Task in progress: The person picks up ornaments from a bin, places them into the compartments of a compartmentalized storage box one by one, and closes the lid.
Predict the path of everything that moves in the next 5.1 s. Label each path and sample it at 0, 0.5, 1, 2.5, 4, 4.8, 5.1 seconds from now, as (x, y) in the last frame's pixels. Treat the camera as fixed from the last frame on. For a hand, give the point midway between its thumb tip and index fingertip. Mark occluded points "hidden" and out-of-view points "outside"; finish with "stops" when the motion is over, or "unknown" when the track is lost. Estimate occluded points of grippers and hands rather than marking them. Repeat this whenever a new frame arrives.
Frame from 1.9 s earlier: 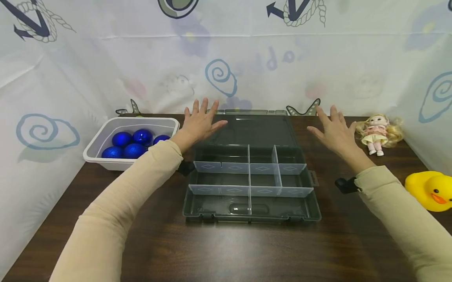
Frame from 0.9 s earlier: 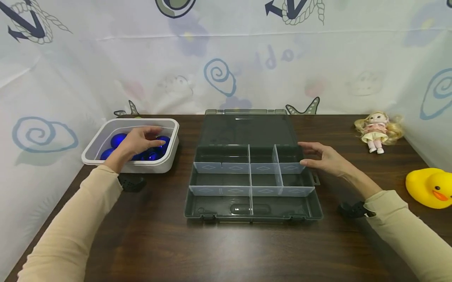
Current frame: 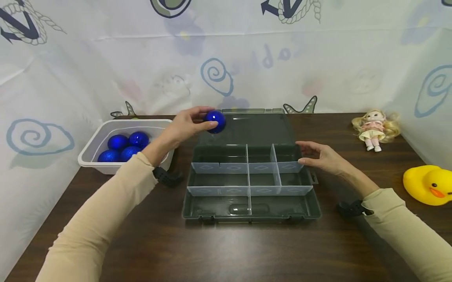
shiny blue ball ornament: (215, 121) (286, 133) (288, 149) (286, 155) stops
shiny blue ball ornament: (149, 157) (149, 157) (149, 157) (151, 156) (259, 140) (262, 151) (262, 154)
left hand: (209, 117) (277, 129) (280, 145) (147, 153) (248, 134) (253, 147) (251, 148)

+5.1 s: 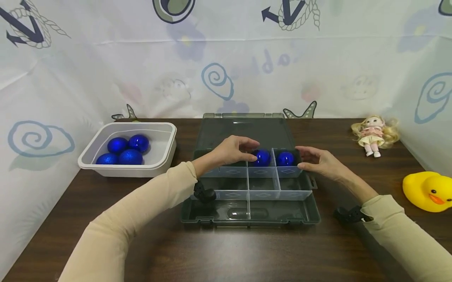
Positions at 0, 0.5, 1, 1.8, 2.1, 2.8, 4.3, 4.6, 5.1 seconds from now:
shiny blue ball ornament: (139, 143) (139, 143) (139, 143) (142, 143) (143, 142) (197, 134) (216, 161) stops
left hand: (251, 152) (220, 141) (143, 128) (137, 137) (138, 137) (187, 128) (193, 150) (149, 140) (129, 145)

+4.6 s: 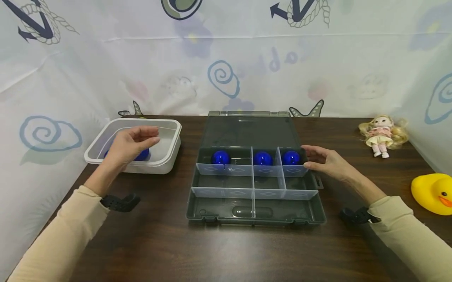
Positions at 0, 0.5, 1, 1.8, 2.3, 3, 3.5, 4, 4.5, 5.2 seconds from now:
glittery blue ball ornament: (142, 155) (138, 151) (142, 148) (170, 124) (258, 145) (297, 171) (295, 180) stops
left hand: (155, 137) (135, 142) (137, 143) (164, 122) (247, 139) (287, 166) (287, 172) (225, 139) (144, 126) (126, 133)

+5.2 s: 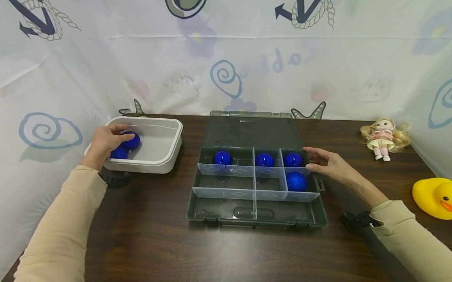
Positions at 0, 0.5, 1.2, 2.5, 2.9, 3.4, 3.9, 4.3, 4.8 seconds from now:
matte blue ball ornament: (131, 140) (136, 141) (189, 119) (269, 178) (267, 182) stops
left hand: (126, 131) (130, 134) (181, 116) (265, 174) (243, 163) (148, 139) (120, 141) (121, 144) (122, 149)

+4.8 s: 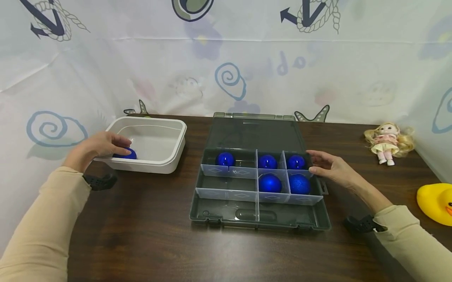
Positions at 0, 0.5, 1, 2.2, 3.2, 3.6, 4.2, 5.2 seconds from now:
glittery blue ball ornament: (126, 154) (132, 151) (187, 141) (230, 178) (243, 145) stops
gray compartment box with hinged lid: (258, 169) (258, 169) (258, 169) (258, 169) (258, 169) (257, 170) (258, 164) (265, 145)
left hand: (126, 148) (131, 142) (179, 132) (225, 180) (209, 120) (206, 122) (205, 122) (207, 112)
right hand: (303, 160) (303, 159) (303, 159) (303, 159) (304, 137) (296, 130) (299, 124) (318, 116)

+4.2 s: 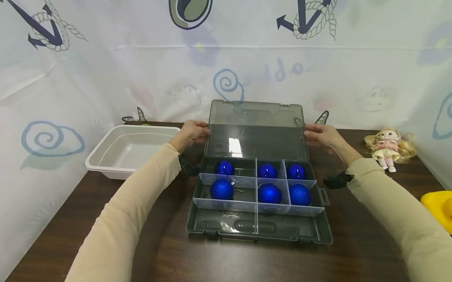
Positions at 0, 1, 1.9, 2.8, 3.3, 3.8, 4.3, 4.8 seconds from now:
gray compartment box with hinged lid: (257, 172) (264, 153) (267, 160) stops
left hand: (203, 129) (205, 119) (205, 154) (212, 160) stops
right hand: (298, 130) (317, 123) (313, 154) (303, 152) (229, 196) stops

